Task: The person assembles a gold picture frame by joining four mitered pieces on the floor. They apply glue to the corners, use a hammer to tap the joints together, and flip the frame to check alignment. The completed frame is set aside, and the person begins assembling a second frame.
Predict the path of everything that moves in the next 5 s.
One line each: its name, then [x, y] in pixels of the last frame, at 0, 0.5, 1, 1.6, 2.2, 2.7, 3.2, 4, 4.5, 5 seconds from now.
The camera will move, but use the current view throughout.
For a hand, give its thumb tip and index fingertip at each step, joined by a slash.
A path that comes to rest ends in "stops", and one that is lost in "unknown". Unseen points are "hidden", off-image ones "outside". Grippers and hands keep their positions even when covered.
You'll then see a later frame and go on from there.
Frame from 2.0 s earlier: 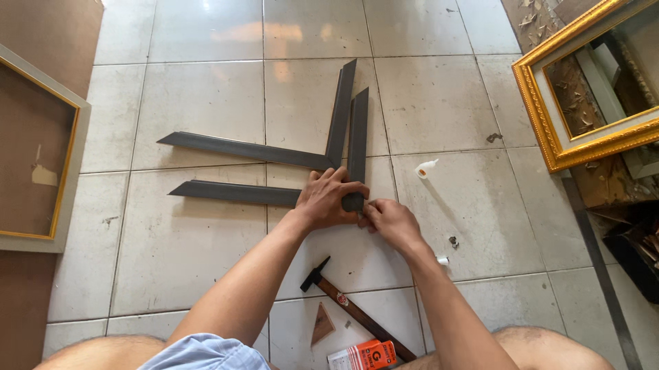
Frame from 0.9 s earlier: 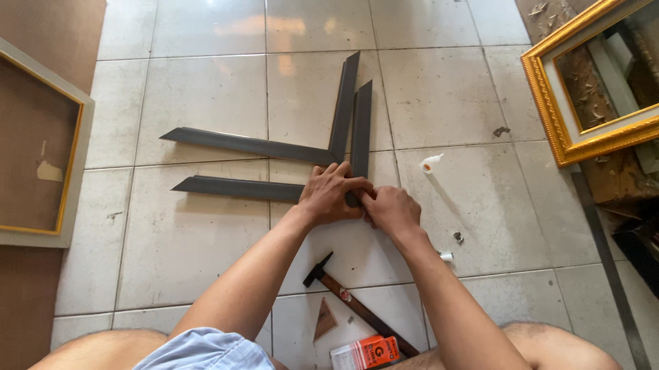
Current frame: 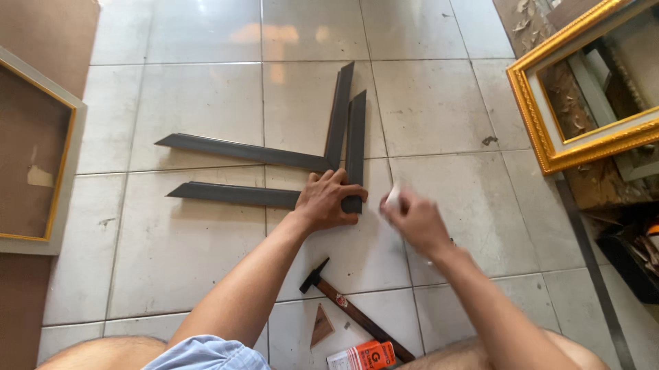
L-shaped gold frame half with dark back: [282, 198] [281, 198] [280, 198] [281, 198] [281, 198] [283, 196] [282, 198] [282, 198] [265, 196] [312, 105]
small white glue bottle: [393, 199] [371, 213] [369, 210] [373, 211] [382, 218] [424, 173] stops
left hand: [354, 218]/[361, 200] [354, 218]/[362, 199] [354, 218]/[362, 200] [354, 217]/[362, 201] [353, 217]/[361, 200] [354, 216]/[361, 200] [352, 218]/[362, 199] [351, 217]/[361, 198] [331, 222]/[342, 174] [295, 127]/[300, 112]
right hand: [382, 206]/[386, 207] [360, 210]/[368, 214] [357, 208]/[368, 220] [363, 212]/[374, 227] [372, 220]/[384, 233] [416, 177]/[424, 172] [368, 206]/[365, 190] [369, 205]/[362, 185] [386, 201]/[386, 176] [406, 178]/[412, 146]

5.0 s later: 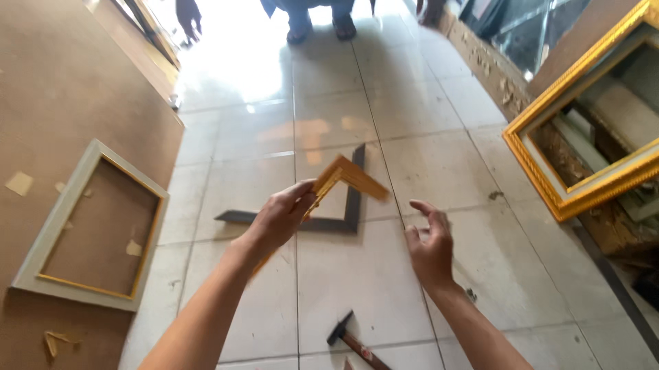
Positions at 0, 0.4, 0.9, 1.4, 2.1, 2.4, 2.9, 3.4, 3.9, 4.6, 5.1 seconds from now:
L-shaped gold frame half with dark back: [327, 180] [315, 192] [333, 202] [326, 196] [292, 239] [291, 250] [295, 251] [283, 246] [317, 246] [321, 250] [318, 244]
left hand: [315, 197]/[320, 186] [299, 203]/[309, 179] [318, 210]/[329, 190] [322, 214]/[333, 183] [357, 255]/[364, 234] [354, 264]/[360, 243] [347, 272]/[352, 252] [341, 247]/[332, 209] [350, 264]/[369, 258] [372, 299]/[372, 264] [380, 286]/[370, 256]
right hand: [411, 231]/[411, 204] [386, 235]/[388, 196] [380, 237]/[378, 203] [399, 206]/[401, 187] [369, 233]/[376, 247] [384, 255]/[381, 250] [389, 248]/[389, 257] [383, 241]/[388, 209] [432, 248]/[431, 248] [455, 299]/[451, 297] [390, 248]/[390, 245]

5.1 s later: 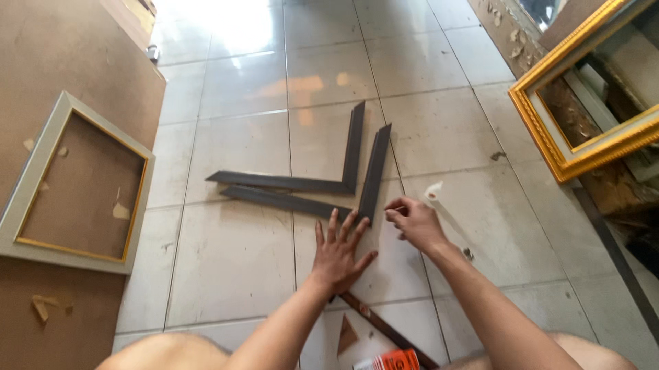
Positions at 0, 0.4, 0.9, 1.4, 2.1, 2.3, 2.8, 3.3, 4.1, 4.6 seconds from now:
hammer with wooden handle: [373, 319] [373, 319] [373, 319] [373, 319] [373, 319] [371, 310] [387, 231] [383, 238] stops
left hand: [376, 249]/[367, 220] [373, 252]/[365, 220] [373, 252]/[365, 220] [373, 251]/[365, 220] [368, 247]/[364, 221] [367, 246]/[363, 220] [372, 263]/[363, 223] stops
right hand: [387, 212]/[387, 209] [366, 200]/[362, 195] [362, 209]/[360, 207] [363, 213]/[361, 210] [366, 297]/[381, 291] [367, 316]/[370, 305] [383, 226]/[381, 198] [378, 236]/[366, 211] [377, 232]/[371, 202] [375, 232]/[368, 204]

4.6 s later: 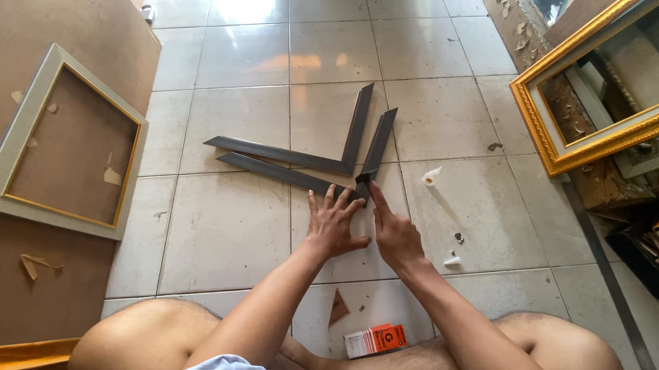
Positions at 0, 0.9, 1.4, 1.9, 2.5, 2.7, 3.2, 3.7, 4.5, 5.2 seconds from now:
hammer with wooden handle: [382, 214] [381, 222] [388, 244] [388, 244] [388, 244] [388, 244] [388, 244] [388, 244] [388, 244] [395, 214]
right hand: [376, 211]/[371, 183] [377, 214]/[366, 191] [452, 215]/[447, 214] [466, 236]/[464, 236] [386, 191]/[381, 185] [365, 188]/[361, 183] [364, 189]/[361, 185] [362, 189]/[360, 186] [384, 182]/[383, 173] [388, 219]/[386, 190]

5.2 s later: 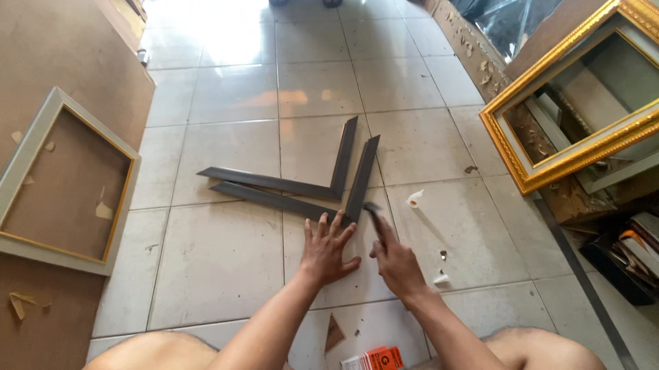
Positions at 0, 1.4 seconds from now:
hammer with wooden handle: [384, 238] [369, 240]
right hand: [378, 244]/[375, 216] [365, 237]/[355, 214]

